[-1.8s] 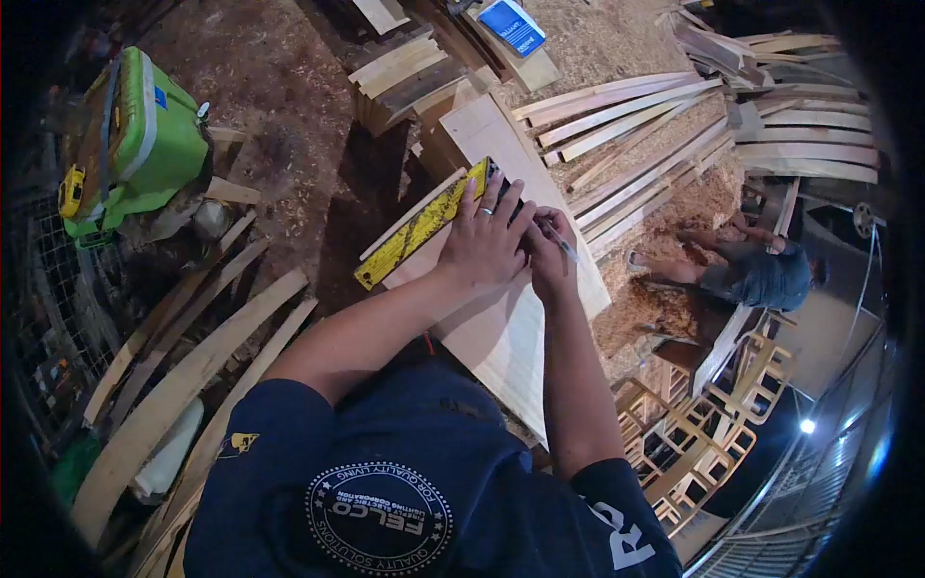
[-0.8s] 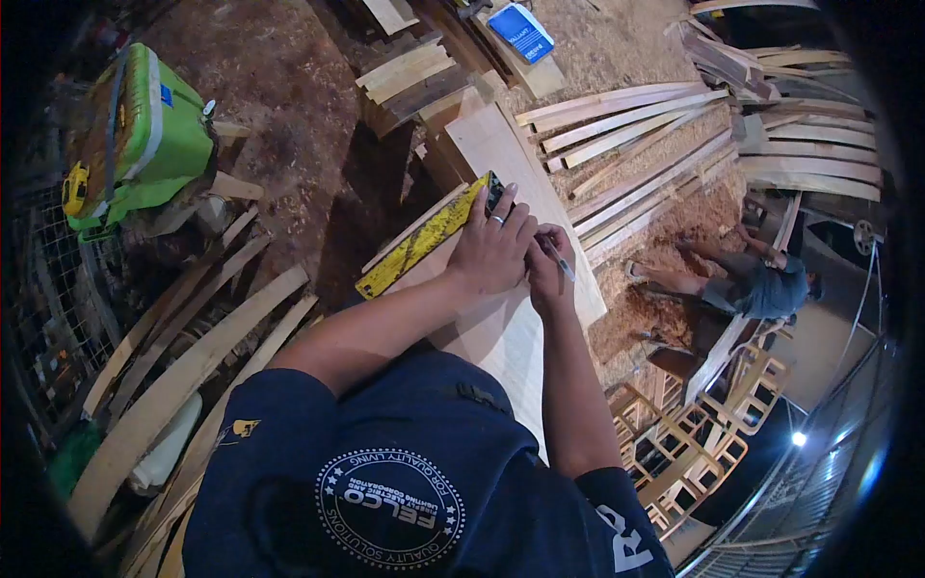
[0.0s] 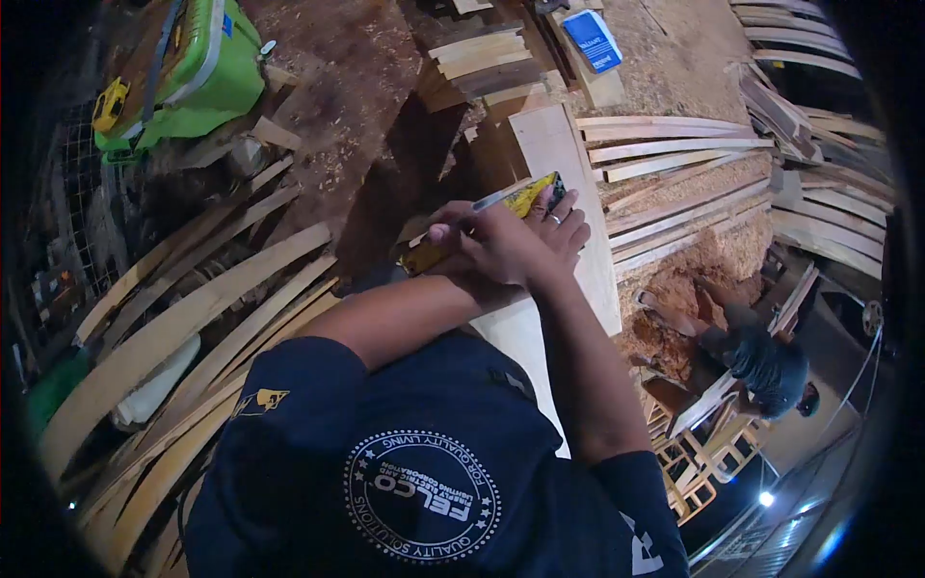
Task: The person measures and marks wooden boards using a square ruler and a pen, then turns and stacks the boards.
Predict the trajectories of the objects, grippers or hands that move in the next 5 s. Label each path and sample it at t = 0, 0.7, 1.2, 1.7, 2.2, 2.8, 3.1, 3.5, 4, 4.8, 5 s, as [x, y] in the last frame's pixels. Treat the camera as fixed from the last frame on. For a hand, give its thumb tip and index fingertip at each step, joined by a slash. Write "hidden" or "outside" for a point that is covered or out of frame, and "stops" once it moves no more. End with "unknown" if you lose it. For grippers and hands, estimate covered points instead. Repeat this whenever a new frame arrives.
yellow try square with dark handle: [499, 214] [463, 235] [476, 225] [503, 208] [516, 202] [520, 194] [468, 240] [379, 261] [593, 357] [525, 415] [569, 377]
ballpoint pen: [491, 199] [509, 192] [580, 161] [419, 235] [460, 204] [638, 330] [596, 430] [565, 446] [585, 485] [566, 470] [568, 473]
wide pale board with curved edge: [517, 335] [517, 335] [517, 335] [517, 335] [517, 335] [517, 335] [522, 329] [535, 344] [589, 430] stops
left hand: [573, 254]/[582, 226] [561, 242]/[580, 217] [573, 250]/[582, 223] [573, 253]/[578, 227] [561, 234]/[565, 215] [576, 263]/[591, 228] [569, 215]/[576, 181] [476, 213]/[467, 205] [590, 370]/[600, 342] [627, 397]/[612, 362] [632, 376]/[623, 347]
right hand: [443, 234]/[436, 228] [475, 216]/[476, 209] [539, 175]/[540, 174] [432, 242]/[434, 231] [447, 227]/[439, 222] [638, 304]/[640, 299] [605, 415]/[612, 416] [572, 438]/[584, 437] [591, 476]/[596, 475] [580, 465]/[585, 459] [584, 470]/[585, 463]

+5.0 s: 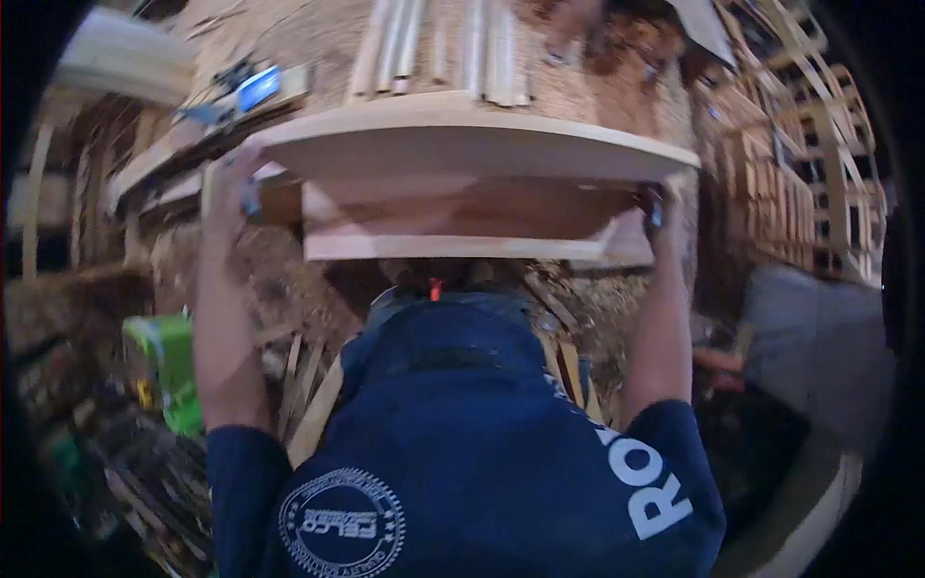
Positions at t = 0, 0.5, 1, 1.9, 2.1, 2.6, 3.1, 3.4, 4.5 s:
yellow try square with dark handle: [254, 205] [260, 253] [257, 209] [271, 264] [268, 259] [254, 259] [256, 258] [259, 259] [264, 261]
ballpoint pen: [656, 211] [658, 205] [660, 212] [662, 215] [692, 248] [660, 226] stops
wide pale board with curved edge: [462, 147] [520, 152] [510, 146] [517, 156] [478, 162] [454, 155] stops
right hand: [659, 184]/[650, 178] [663, 175]/[648, 166] [665, 179]/[649, 175] [653, 190]/[650, 181] [687, 216]/[678, 206] [645, 209]/[646, 203] stops

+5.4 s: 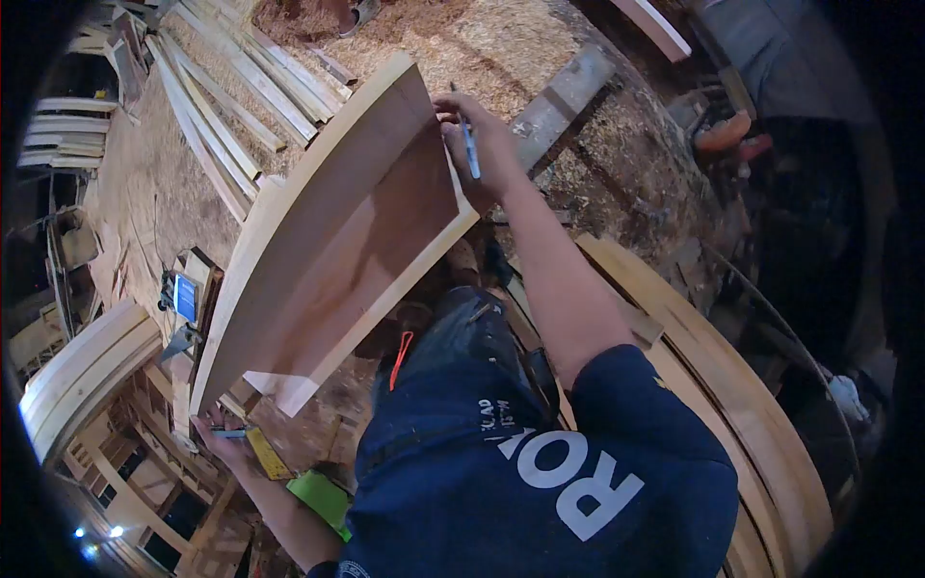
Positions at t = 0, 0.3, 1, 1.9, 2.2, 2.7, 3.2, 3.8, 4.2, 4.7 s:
yellow try square with dark handle: [262, 449] [262, 448] [259, 471] [237, 473] stops
ballpoint pen: [470, 146] [463, 135] [496, 215] [258, 396] [263, 393] [263, 393] [262, 392] [259, 389] [254, 394] [277, 393]
wide pale board with curved edge: [311, 214] [311, 210] [319, 218] [185, 427] stops
right hand: [449, 121]/[439, 106] [441, 118]/[426, 103] [442, 205]/[443, 199] [249, 396]/[238, 388] [255, 389]/[239, 384] [254, 391]/[240, 382] [253, 389]/[241, 382] [251, 390]/[239, 382] [245, 394]/[235, 385] [264, 407]/[271, 398]

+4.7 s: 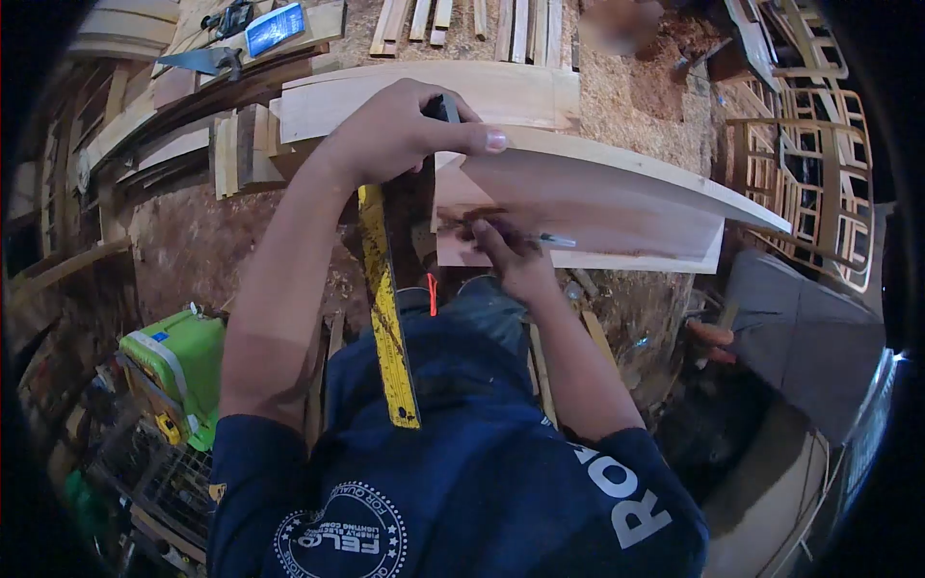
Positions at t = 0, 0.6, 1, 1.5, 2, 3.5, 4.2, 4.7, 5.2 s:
yellow try square with dark handle: [383, 289] [462, 298] [542, 280] [686, 307] [643, 290] [727, 241] [733, 263] [724, 233] [713, 237]
ballpoint pen: [538, 237] [514, 317] [636, 342] [714, 357] [672, 360] [712, 288] [717, 302] [710, 281] [732, 306]
wide pale board with curved edge: [610, 165] [667, 189] [700, 198] [641, 150] [494, 60] [474, 76] stops
wide pale board with dark grain streak: [581, 227] [581, 227] [581, 227] [581, 227] [581, 227] [597, 212] [615, 208] [629, 221] [637, 230]
left hand: [497, 147]/[468, 139] [511, 134]/[478, 130] [658, 210]/[642, 143] [681, 155]/[664, 116] [476, 57]/[446, 30] [683, 214]/[683, 171] [683, 229]/[684, 175] [712, 229]/[710, 183] [705, 204]/[704, 179]
right hand: [474, 230]/[471, 226] [472, 341]/[450, 302] [578, 317]/[561, 288] [699, 359]/[704, 328] [647, 351]/[660, 320] [715, 271]/[731, 261] [722, 278]/[723, 278] [711, 265]/[728, 250] [734, 278]/[737, 267]

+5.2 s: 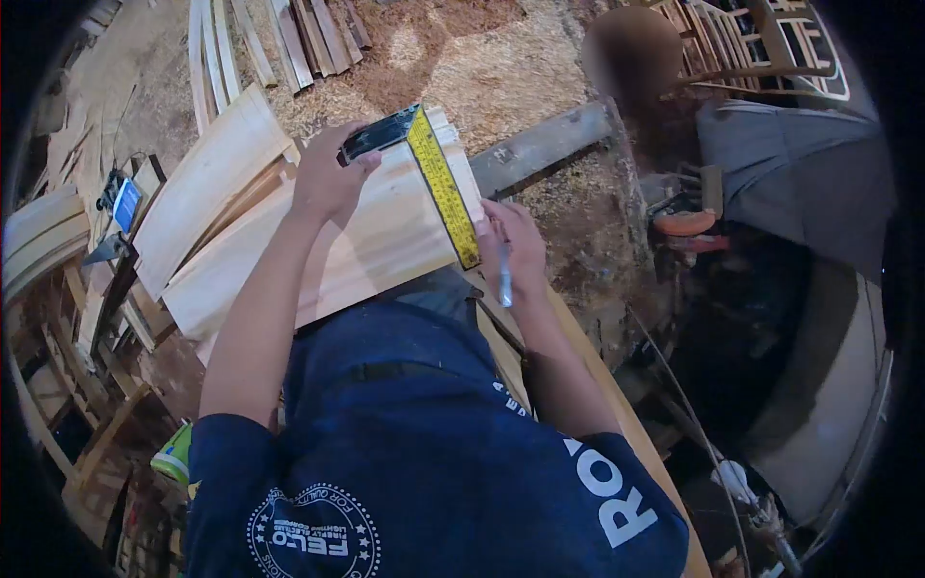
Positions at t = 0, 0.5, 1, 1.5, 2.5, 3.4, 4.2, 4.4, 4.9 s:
yellow try square with dark handle: [439, 179] [442, 176] [442, 175] [442, 174] [440, 173] [441, 176] [351, 110] [168, 226] [196, 301]
ballpoint pen: [503, 270] [515, 200] [505, 192] [497, 196] [514, 242] [509, 218] [558, 204] [385, 219] [213, 228]
left hand: [375, 157]/[362, 127] [381, 150]/[366, 123] [381, 147]/[369, 122] [382, 147]/[368, 122] [380, 147]/[366, 122] [380, 147]/[367, 125] [291, 144]/[287, 159] [236, 199]/[263, 209] [195, 274]/[216, 261]
right hand: [480, 227]/[488, 202] [481, 184]/[476, 176] [473, 177]/[470, 173] [468, 180]/[469, 175] [482, 227]/[480, 218] [476, 207]/[475, 201] [518, 161]/[509, 154] [340, 205]/[348, 188] [197, 242]/[200, 227]

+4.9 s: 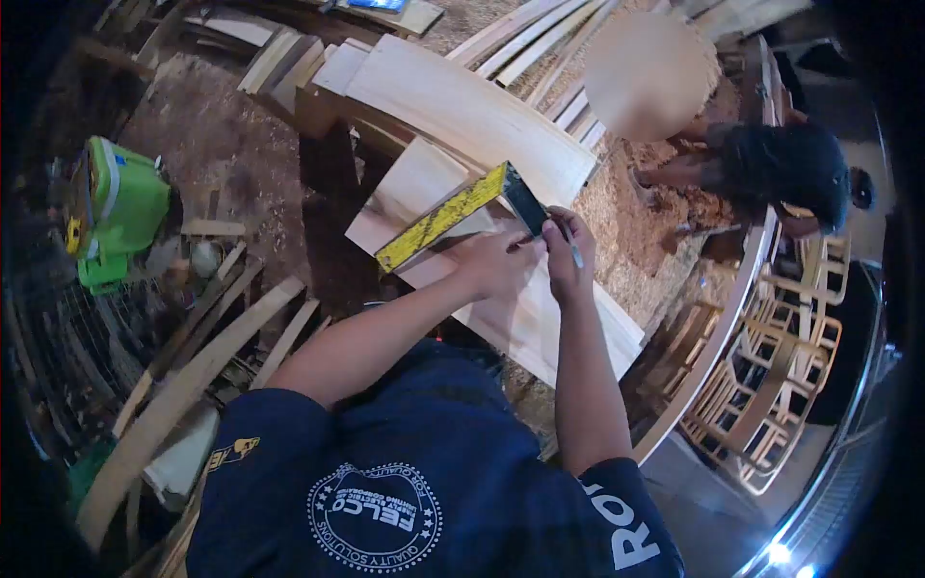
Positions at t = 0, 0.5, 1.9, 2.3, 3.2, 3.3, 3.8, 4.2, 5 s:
yellow try square with dark handle: [454, 212] [422, 204] [417, 202] [428, 208] [413, 211] [416, 215] [413, 214] [415, 204] [413, 212]
ballpoint pen: [571, 244] [533, 202] [546, 189] [402, 192] [400, 178] [438, 133] [445, 129] [385, 196] [432, 145]
left hand: [541, 246]/[529, 244] [497, 218]/[494, 179] [497, 214]/[488, 182] [482, 206]/[475, 177] [450, 188]/[470, 167] [495, 223]/[493, 184] [456, 185]/[462, 161] [485, 197]/[494, 174] [499, 214]/[492, 173]
right hand: [549, 223]/[549, 212] [506, 182]/[505, 178] [521, 156]/[527, 147] [372, 213]/[379, 208] [382, 204]/[386, 197] [414, 162]/[420, 158] [434, 147]/[435, 145] [367, 221]/[369, 212] [428, 151]/[431, 144]

